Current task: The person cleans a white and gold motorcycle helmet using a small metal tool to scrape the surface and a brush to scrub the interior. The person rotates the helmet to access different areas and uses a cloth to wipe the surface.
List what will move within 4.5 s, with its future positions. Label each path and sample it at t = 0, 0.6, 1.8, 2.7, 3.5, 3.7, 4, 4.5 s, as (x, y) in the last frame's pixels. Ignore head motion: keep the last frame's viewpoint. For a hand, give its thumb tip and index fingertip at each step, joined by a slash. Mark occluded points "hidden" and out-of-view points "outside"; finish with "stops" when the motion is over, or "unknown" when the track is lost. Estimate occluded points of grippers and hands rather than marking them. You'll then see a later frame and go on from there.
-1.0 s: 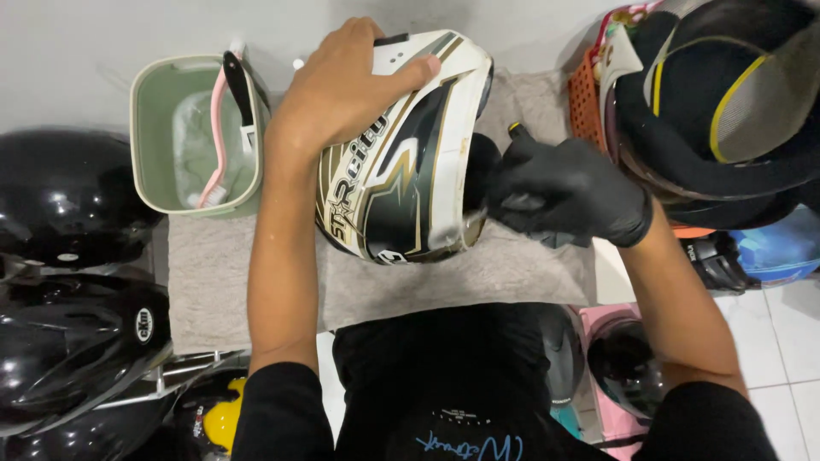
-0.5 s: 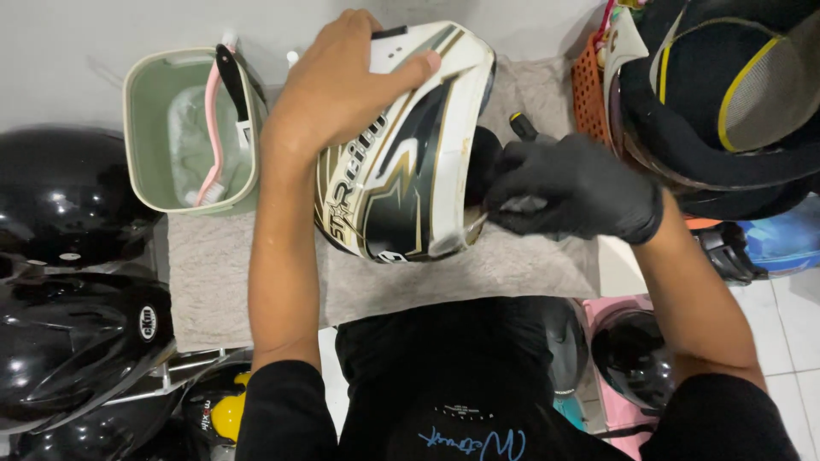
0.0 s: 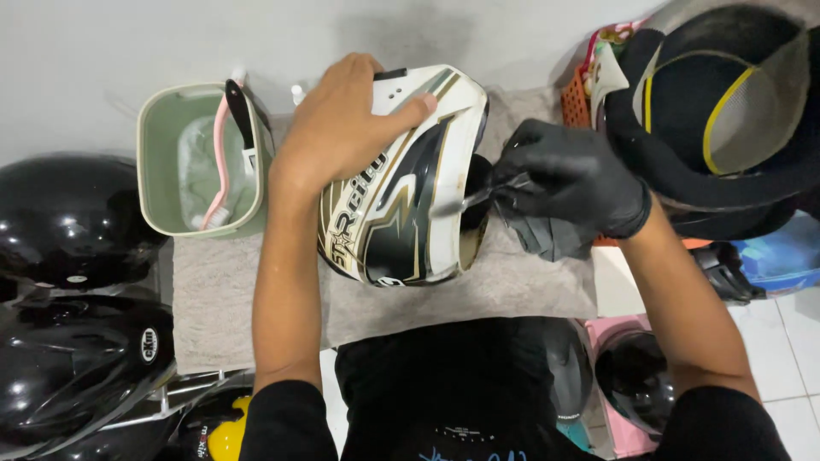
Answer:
white and gold motorcycle helmet: (397, 182) (397, 181) (399, 176) (398, 176) (404, 181) (416, 195) (415, 201) (413, 205)
small dark toothbrush: (484, 195) (512, 126) (496, 183) (487, 221) (494, 212) (501, 188) (523, 203) (523, 187)
left hand: (432, 98)/(382, 78) (429, 95)/(384, 89) (439, 88)/(394, 92) (434, 91)/(386, 93) (446, 97)/(399, 89) (460, 131)/(406, 107) (459, 149)/(406, 125) (457, 161)/(410, 120)
right hand: (494, 199)/(494, 167) (524, 139)/(520, 119) (511, 192)/(507, 169) (506, 223)/(504, 191) (509, 221)/(510, 195) (520, 194)/(525, 160) (546, 205)/(537, 176) (544, 187)/(550, 166)

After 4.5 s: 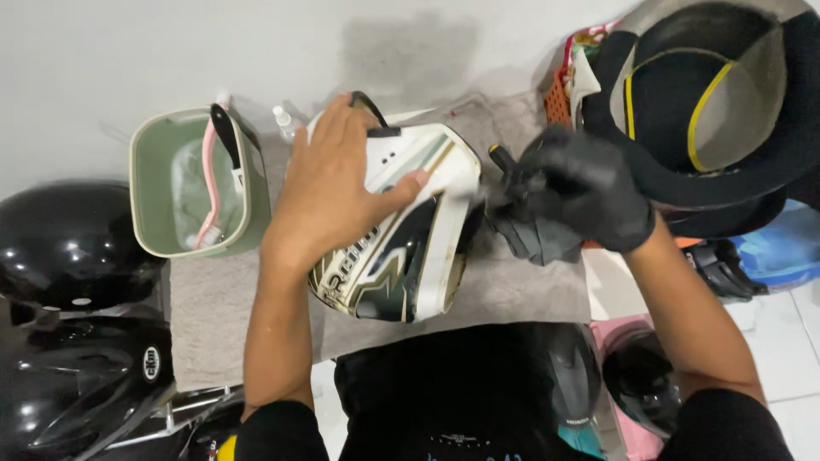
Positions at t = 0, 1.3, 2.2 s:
small dark toothbrush: (497, 195) (493, 173) (484, 229)
left hand: (426, 173)/(381, 135) (435, 210)/(387, 146) (409, 181)/(361, 130)
right hand: (519, 193)/(522, 173) (511, 174)/(519, 167) (500, 230)/(503, 210)

